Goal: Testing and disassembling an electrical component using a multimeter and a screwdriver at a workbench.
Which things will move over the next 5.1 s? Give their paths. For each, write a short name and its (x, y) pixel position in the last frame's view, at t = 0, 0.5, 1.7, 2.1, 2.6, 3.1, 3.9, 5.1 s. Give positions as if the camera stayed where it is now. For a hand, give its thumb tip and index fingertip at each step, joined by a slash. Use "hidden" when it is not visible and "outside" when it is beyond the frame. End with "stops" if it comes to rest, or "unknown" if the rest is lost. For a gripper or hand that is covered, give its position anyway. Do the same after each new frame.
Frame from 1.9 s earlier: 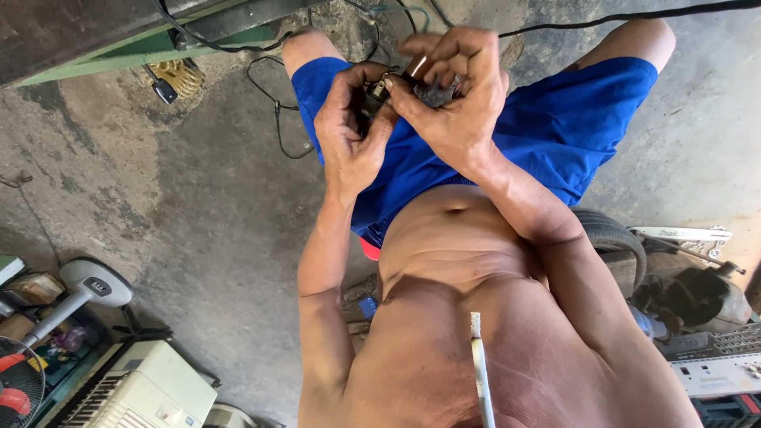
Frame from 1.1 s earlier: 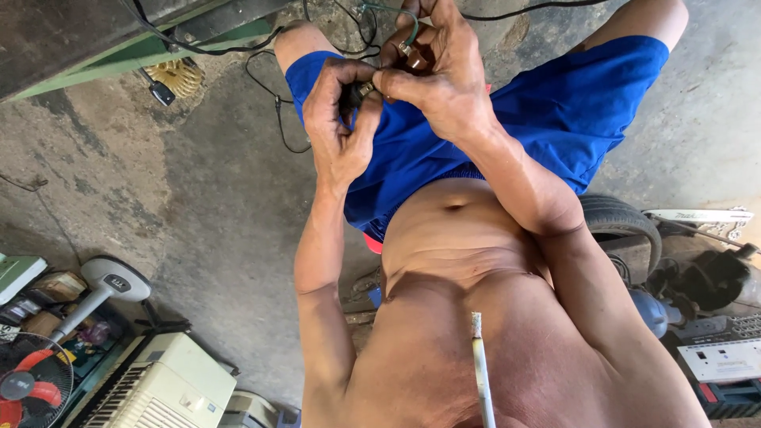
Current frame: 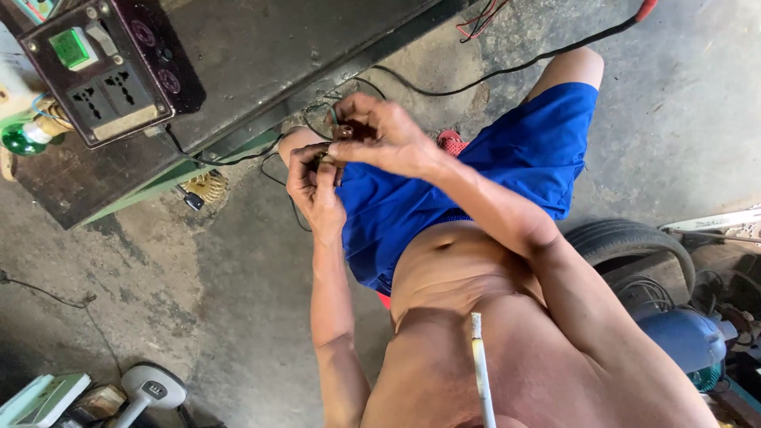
black switch with brown tubular resistor and wires: (328, 156) (312, 162) (292, 162) (280, 167) (289, 167) (328, 174) (343, 166) (330, 145)
metal tweezers: hidden hidden (346, 145) (344, 158) (345, 162) (366, 163) (374, 162) (353, 156)
left hand: (329, 156)/(333, 158) (304, 162)/(306, 156) (293, 166)/(290, 155) (281, 175)/(285, 157) (288, 175)/(289, 162) (316, 178)/(315, 172) (332, 167)/(337, 160) (329, 152)/(333, 149)
right hand: (330, 156)/(333, 124) (389, 98)/(394, 100) (382, 141)/(366, 131) (371, 159)/(363, 147) (375, 161)/(366, 152) (378, 164)/(372, 153) (382, 163)/(379, 159) (360, 161)/(334, 136)

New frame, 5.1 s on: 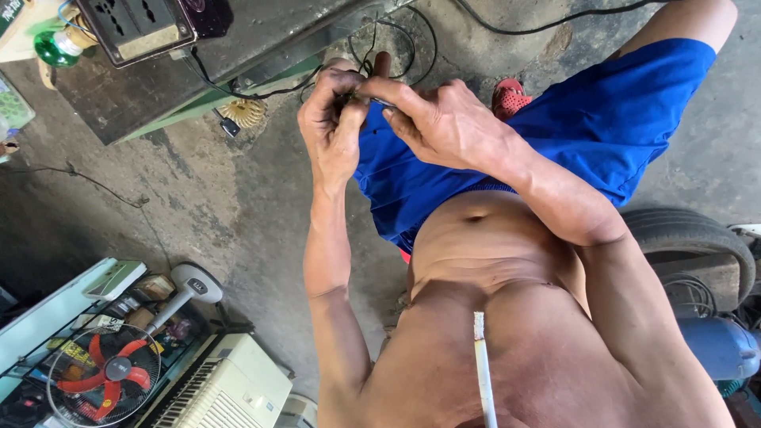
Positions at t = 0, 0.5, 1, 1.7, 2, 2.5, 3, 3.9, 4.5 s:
black switch with brown tubular resistor and wires: (360, 90) (362, 91) (359, 90) (360, 101) (366, 100) (368, 99) (376, 101) (388, 99) (379, 100)
metal tweezers: (386, 105) (387, 104) (389, 97) (392, 107) (397, 102) (400, 104) (399, 106) (414, 105) (404, 102)
left hand: (359, 98)/(363, 95) (361, 95)/(368, 98) (366, 94)/(365, 86) (377, 105)/(367, 94) (383, 103)/(375, 91) (375, 102)/(374, 96) (360, 98)/(368, 104) (375, 96)/(376, 97) (367, 96)/(350, 105)
right hand: (393, 112)/(367, 79) (388, 112)/(373, 81) (387, 104)/(365, 92) (386, 110)/(370, 93) (389, 110)/(381, 91) (391, 109)/(397, 74) (389, 110)/(395, 66) (391, 109)/(387, 75) (388, 109)/(383, 79)

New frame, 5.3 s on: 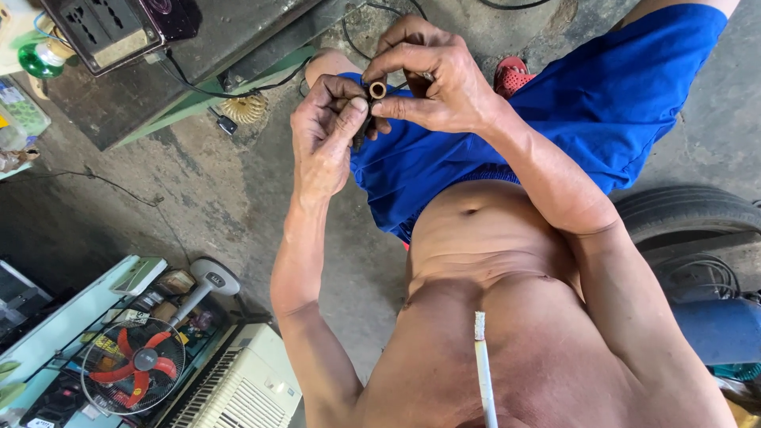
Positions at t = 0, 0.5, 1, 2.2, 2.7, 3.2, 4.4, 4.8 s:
black switch with brown tubular resistor and wires: (370, 105) (367, 111) (373, 107) (382, 120) (386, 123) (380, 121) (382, 101) (383, 104)
metal tweezers: (419, 75) (416, 104) (417, 105) (432, 122) (438, 125) (432, 128) (418, 106) (423, 102)
left hand: (362, 103)/(362, 101) (353, 102)/(353, 108) (360, 101)/(356, 99) (362, 113)/(355, 103) (366, 124)/(368, 118) (351, 113)/(360, 108) (367, 95)/(376, 107) (368, 106)/(374, 99)
right hand: (372, 111)/(366, 79) (369, 104)/(370, 84) (373, 108)/(372, 86) (389, 125)/(373, 105) (395, 124)/(384, 110) (390, 125)/(389, 106) (380, 104)/(387, 95) (384, 109)/(392, 102)

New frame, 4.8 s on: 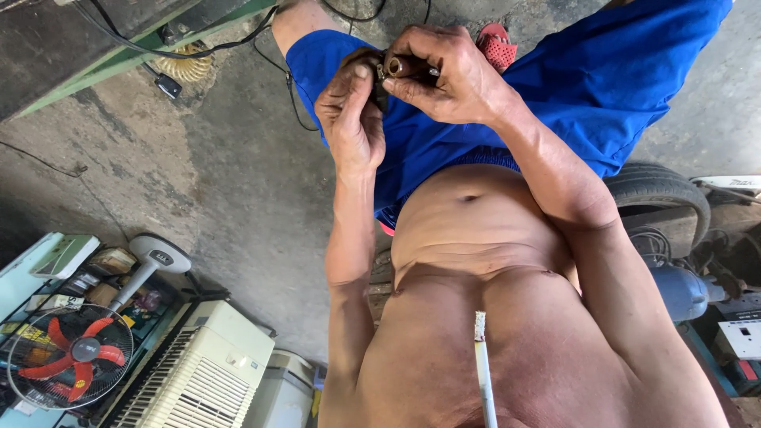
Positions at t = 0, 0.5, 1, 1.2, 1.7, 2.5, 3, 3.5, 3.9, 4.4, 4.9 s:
black switch with brown tubular resistor and wires: (385, 73) (381, 76) (386, 67) (387, 66) (386, 72) (386, 79) (377, 69) (352, 46) (360, 34) (378, 32) (381, 36)
metal tweezers: (434, 73) (431, 73) (432, 65) (437, 69) (431, 71) (426, 67) (465, 28) hidden hidden hidden hidden
yellow and black screwdriver: hidden hidden hidden hidden hidden hidden (479, 119) (483, 96) (494, 100) (475, 115) (441, 106)
left hand: (366, 74)/(374, 66) (371, 89)/(373, 75) (376, 90)/(379, 76) (372, 84)/(375, 69) (372, 87)/(375, 75) (376, 92)/(376, 87) (359, 68)/(366, 66) (334, 50)/(341, 38) (344, 44)/(353, 32) (363, 45)/(367, 30) (367, 47)/(370, 34)
right hand: (385, 79)/(395, 71) (380, 86)/(391, 78) (385, 81)/(396, 69) (387, 80)/(399, 67) (386, 86)/(399, 75) (382, 95)/(390, 60) (414, 70)/(429, 31) (471, 111)/(470, 80) (503, 103)/(502, 75) (502, 137)/(545, 115) (475, 124)/(515, 102)

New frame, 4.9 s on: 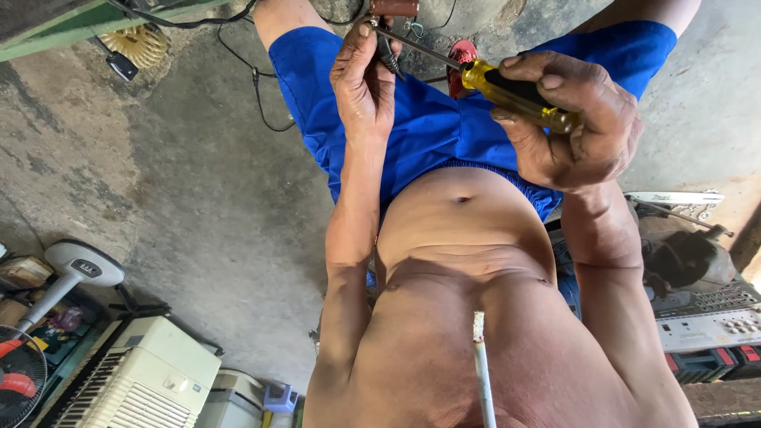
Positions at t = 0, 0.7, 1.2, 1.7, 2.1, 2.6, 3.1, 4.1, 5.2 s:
black switch with brown tubular resistor and wires: (385, 26) (389, 29) (384, 32) (368, 36) (343, 31) (327, 24) (321, 23) (311, 24) (306, 17)
yellow and black screwdriver: (490, 81) (437, 82) (433, 69) (433, 103) (445, 113) (462, 114) (464, 118) (472, 107) (474, 101)
left hand: (370, 36)/(374, 22) (372, 37)/(377, 20) (393, 47)/(369, 28) (381, 38)/(364, 39) (362, 17)/(344, 24) (345, 10)/(332, 16) (339, 1)/(323, 11) (327, 3)/(317, 12) outside/(310, 5)
right hand: (504, 109)/(552, 86) (413, 131)/(444, 95) (424, 104)/(448, 73) (430, 127)/(456, 118) (457, 144)/(480, 130) (469, 158)/(501, 122) (463, 161)/(498, 134) (481, 144)/(506, 112) (488, 131)/(512, 105)

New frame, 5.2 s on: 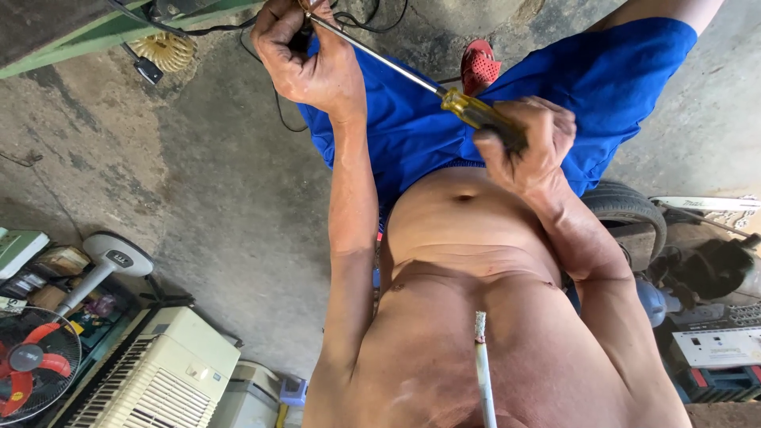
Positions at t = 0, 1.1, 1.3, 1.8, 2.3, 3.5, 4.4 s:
black switch with brown tubular resistor and wires: (302, 26) (305, 19) (310, 21) (323, 19) (327, 16) (413, 95) (401, 88)
yellow and black screwdriver: (463, 106) (466, 99) (468, 104) (474, 95) (474, 82) (472, 79) hidden
left hand: (314, 7)/(306, 15) outside/(312, 15) outside/(316, 17) (337, 14)/(324, 6) (339, 26)/(321, 13) (406, 97)/(410, 82) (392, 79)/(397, 93)
right hand: (481, 135)/(506, 108) (462, 130)/(507, 107) (466, 122)/(505, 105) (490, 104)/(510, 119) (485, 103)/(510, 85) (444, 103)/(451, 72) unknown

